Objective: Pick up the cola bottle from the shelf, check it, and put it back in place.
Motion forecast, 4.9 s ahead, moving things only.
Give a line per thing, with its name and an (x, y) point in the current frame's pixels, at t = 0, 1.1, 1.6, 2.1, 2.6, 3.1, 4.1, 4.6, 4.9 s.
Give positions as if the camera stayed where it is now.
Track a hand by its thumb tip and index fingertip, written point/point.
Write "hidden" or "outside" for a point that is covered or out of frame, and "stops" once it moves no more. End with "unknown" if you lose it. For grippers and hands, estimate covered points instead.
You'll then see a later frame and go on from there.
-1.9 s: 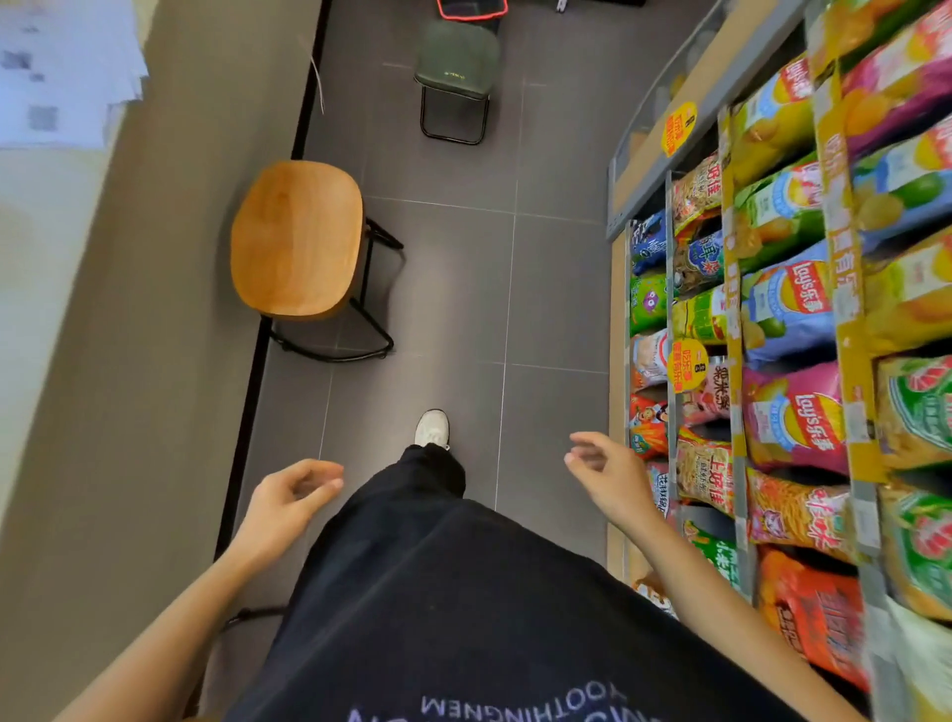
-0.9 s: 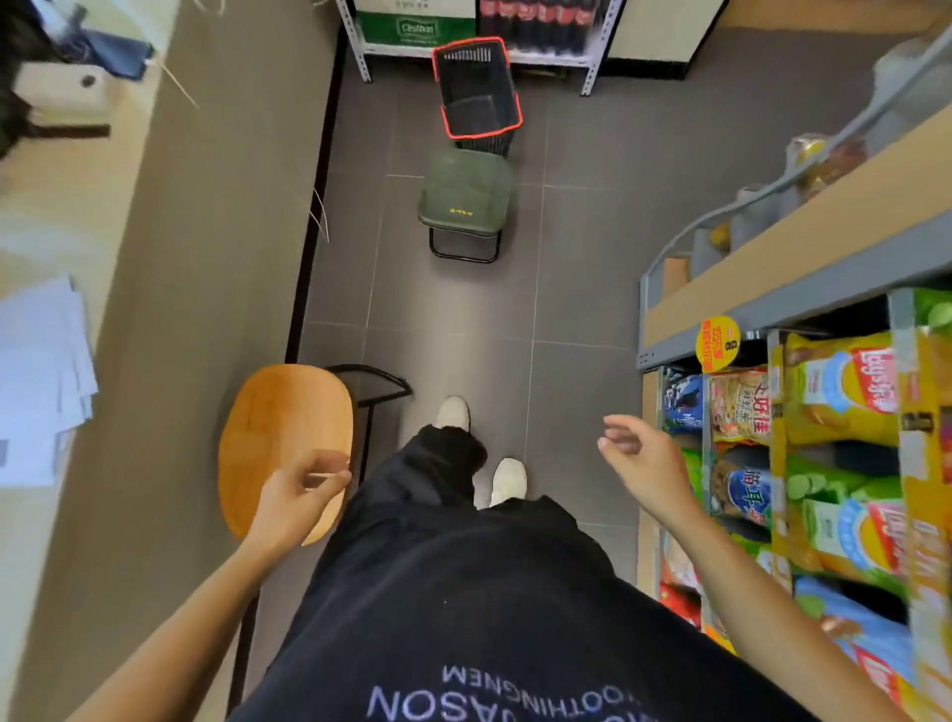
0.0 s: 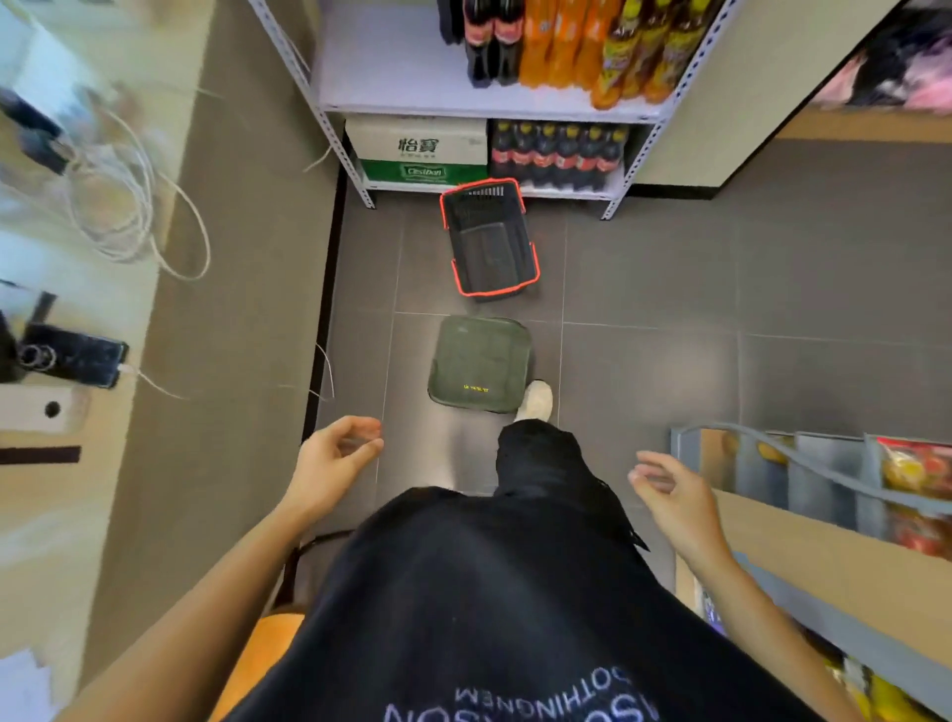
cola bottle with yellow cap: (479, 39) (479, 39) (479, 27) (479, 80) (483, 127) (502, 166) (505, 193) (506, 189) (494, 183)
left hand: (378, 443)/(382, 430) (432, 92)/(437, 81) (490, 69)/(471, 43) (488, 105)/(484, 90) (490, 135)/(489, 127) (506, 169)/(504, 150) (498, 184)/(501, 169) (507, 176)/(501, 161) (494, 179)/(493, 146)
right hand: (632, 475)/(633, 457) (519, 130)/(520, 109) (511, 124)/(517, 103) (507, 127)/(511, 104) (497, 164)/(502, 143) (510, 194)/(520, 181) (521, 207)/(507, 210) (510, 216)/(523, 194) (495, 199)/(502, 174)

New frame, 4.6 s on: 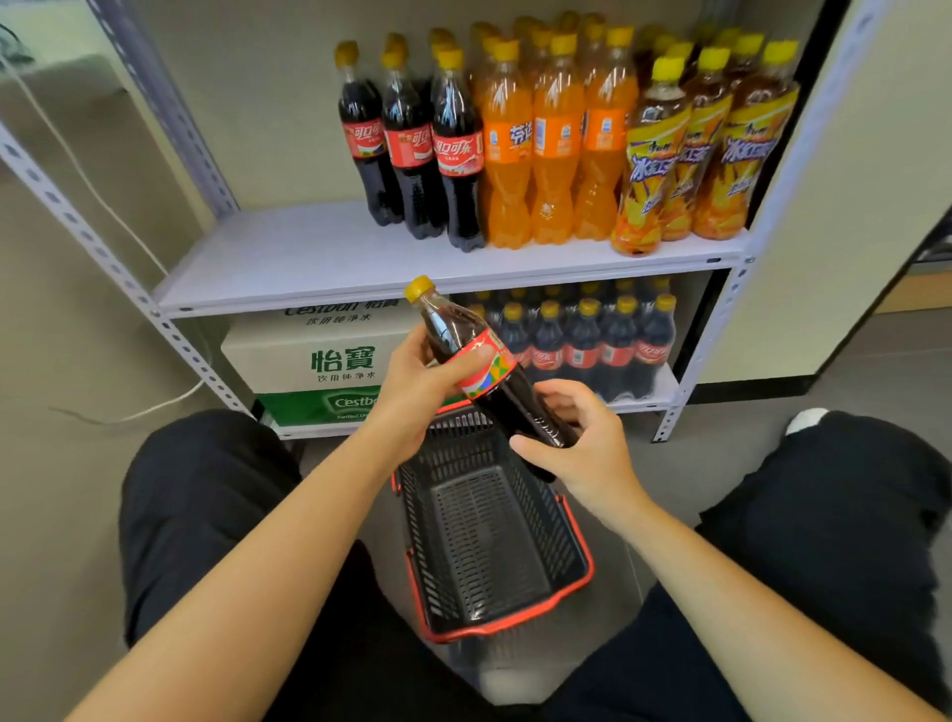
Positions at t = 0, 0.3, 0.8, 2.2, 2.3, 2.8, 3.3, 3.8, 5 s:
cola bottle with yellow cap: (492, 377) (465, 364) (461, 341) (492, 303) (492, 310) (490, 317) (489, 315) (430, 285) (206, 155)
left hand: (490, 353)/(472, 331) (460, 358)/(449, 293) (430, 308)/(433, 264) (475, 390)/(461, 335) (473, 381)/(460, 327) (467, 382)/(454, 315) (434, 340)/(447, 320) (447, 363)/(434, 317) (244, 205)/(212, 183)
right hand: (512, 442)/(532, 391) (471, 407)/(480, 356) (472, 389)/(481, 333) (488, 317)/(491, 312) (488, 321)/(491, 314) (496, 316)/(485, 318) (497, 319)/(487, 320) (429, 329)/(440, 274) (360, 210)/(389, 188)

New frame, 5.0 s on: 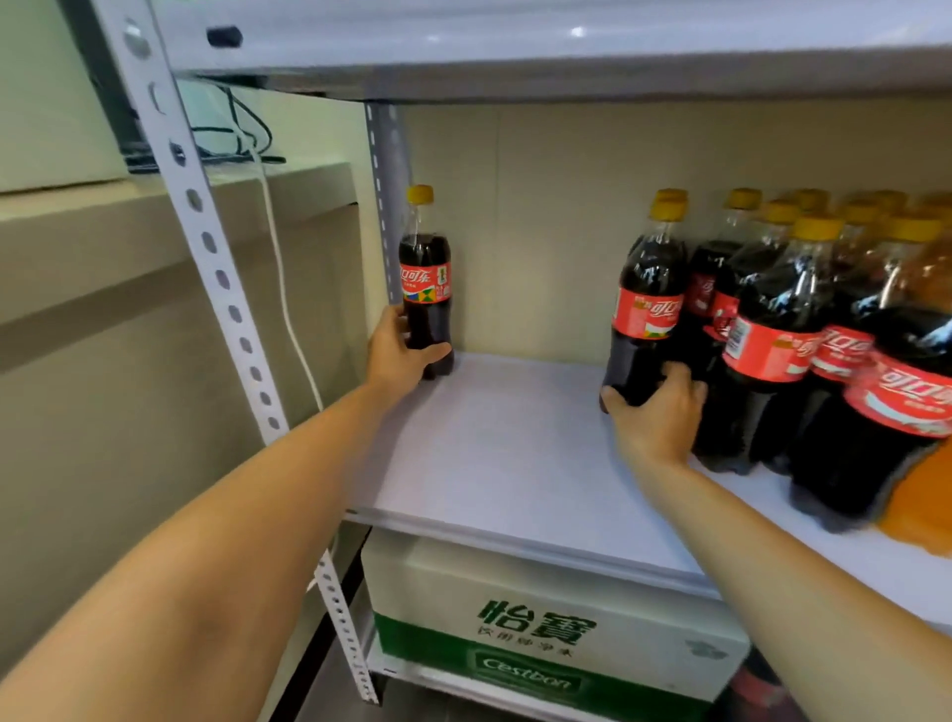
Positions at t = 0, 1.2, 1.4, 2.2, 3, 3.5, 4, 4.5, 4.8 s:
cola bottle with yellow cap: (425, 289) (444, 279) stops
cola bottle with yellow cap: (649, 310) (700, 457) (802, 538) (874, 627) (906, 693) outside outside outside outside
left hand: (446, 353)/(414, 318) (717, 424)/(649, 381) (754, 479)/(700, 434) (847, 595)/(763, 497) (812, 631)/(770, 524) (849, 633)/(810, 543) (885, 645)/(800, 520) (903, 688)/(894, 571) (902, 706)/(866, 639)
right hand: (608, 395)/(655, 372) (658, 565)/(665, 497) (782, 663)/(752, 569) (849, 713)/(798, 630) outside/(804, 666) outside/(818, 654) outside/(858, 672) outside/(845, 628) outside/(836, 640)

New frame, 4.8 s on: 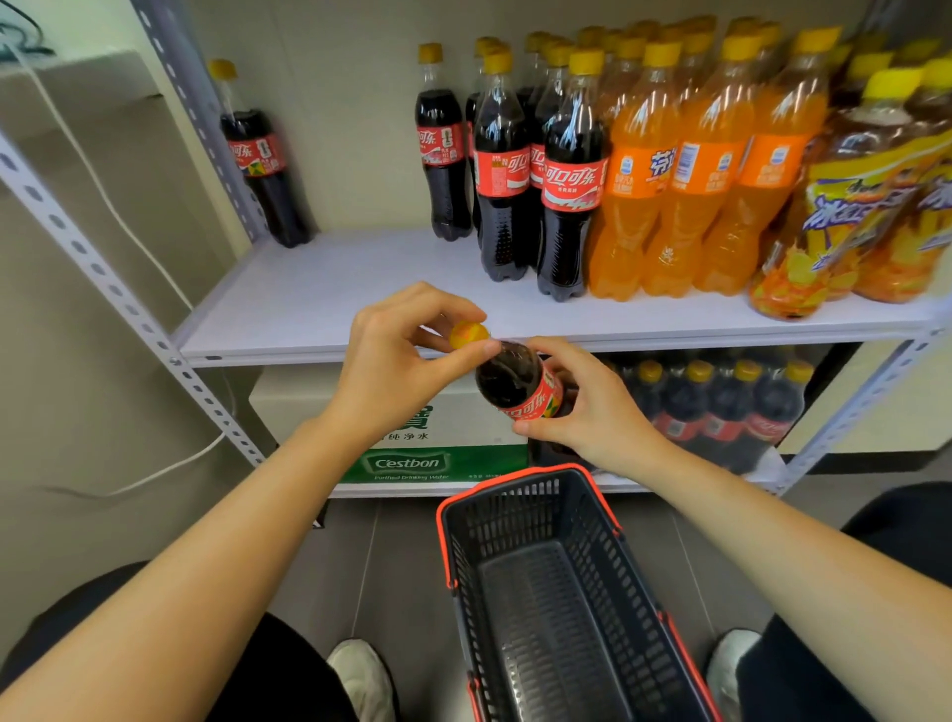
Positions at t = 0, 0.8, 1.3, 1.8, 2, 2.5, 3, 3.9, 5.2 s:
cola bottle with yellow cap: (524, 387) (523, 385) (587, 320) (608, 297) (613, 304) (606, 309) (497, 298) (228, 171) (236, 173)
cola bottle with yellow cap: (442, 144) (442, 144) (442, 144) (442, 144) (442, 144) (442, 144) (442, 144) (442, 144) (418, 154)
left hand: (491, 342)/(481, 317) (475, 326)/(478, 274) (549, 446)/(546, 345) (557, 385)/(544, 263) (524, 333)/(541, 258) (469, 411)/(534, 330) (503, 399)/(476, 335) (276, 235)/(229, 209) (269, 236)/(216, 223)
right hand: (513, 426)/(520, 347) (510, 409)/(516, 333) (597, 304)/(596, 280) (633, 287)/(603, 285) (638, 286)/(601, 288) (617, 317)/(616, 277) (487, 334)/(523, 248) (377, 304)/(380, 274) (417, 213)/(447, 196)

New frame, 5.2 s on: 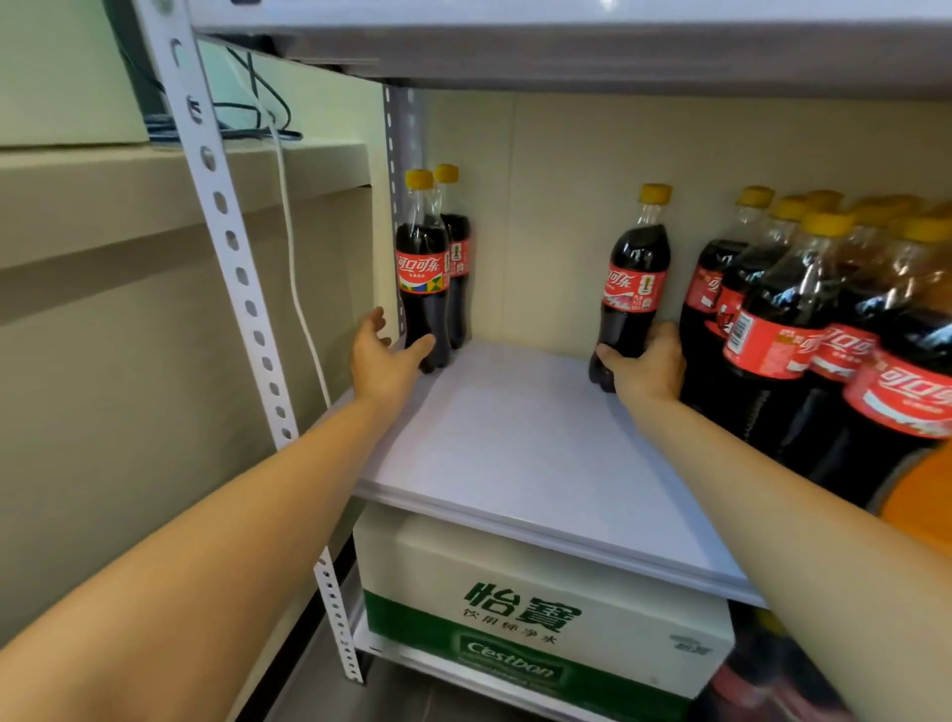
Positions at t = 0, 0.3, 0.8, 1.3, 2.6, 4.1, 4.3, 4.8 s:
cola bottle with yellow cap: (632, 292) (631, 323) (793, 530) outside outside outside outside outside
left hand: (431, 341)/(379, 315) (482, 358)/(471, 333) (751, 427)/(700, 396) (778, 558)/(771, 559) (918, 686)/(809, 556) outside outside outside
right hand: (600, 349)/(638, 338) (595, 394)/(627, 368) (697, 606)/(734, 548) outside outside outside/(926, 658) outside/(934, 653) outside

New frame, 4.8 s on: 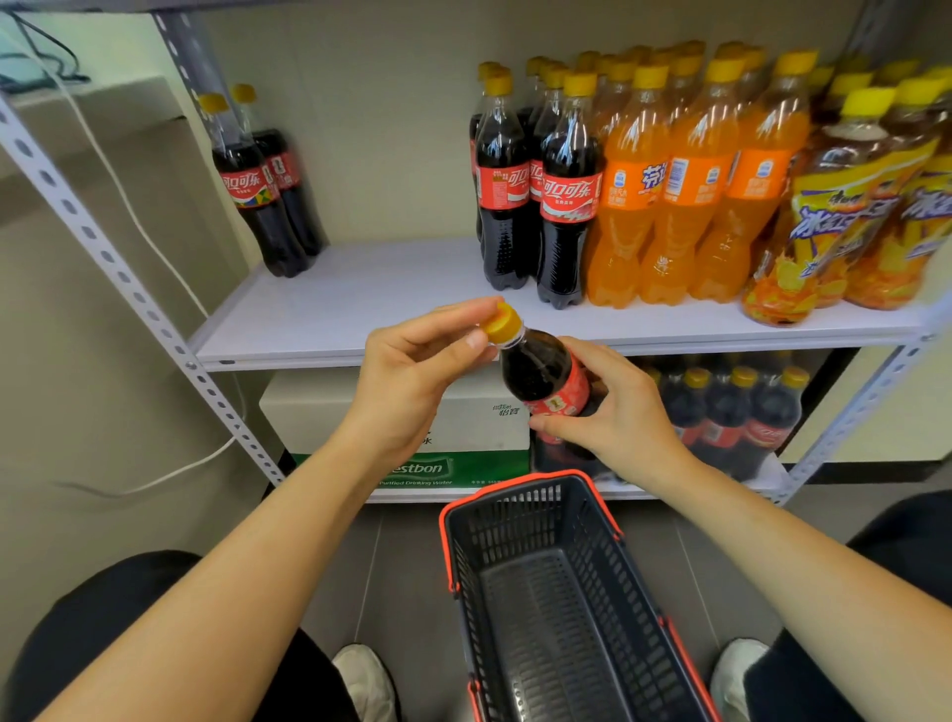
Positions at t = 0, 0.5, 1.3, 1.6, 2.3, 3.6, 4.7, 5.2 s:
cola bottle with yellow cap: (546, 381) (572, 368) (616, 366) (608, 365) (526, 314) (230, 207) (226, 197) (226, 197)
cola bottle with yellow cap: (504, 186) (504, 186) (504, 186) (504, 186) (504, 186) (450, 200) (481, 261) (491, 323)
left hand: (481, 339)/(493, 307) (499, 382)/(511, 358) (561, 402)/(560, 331) (523, 376)/(542, 324) (529, 407)/(510, 356) (276, 258)/(239, 240) (467, 249)/(462, 233) (477, 312)/(494, 301)
right hand: (527, 421)/(542, 339) (568, 357)/(557, 348) (657, 308)/(609, 330) (648, 305)/(603, 333) (516, 315)/(525, 287) (433, 263)/(460, 234) (457, 347)/(484, 311) (505, 392)/(475, 379)

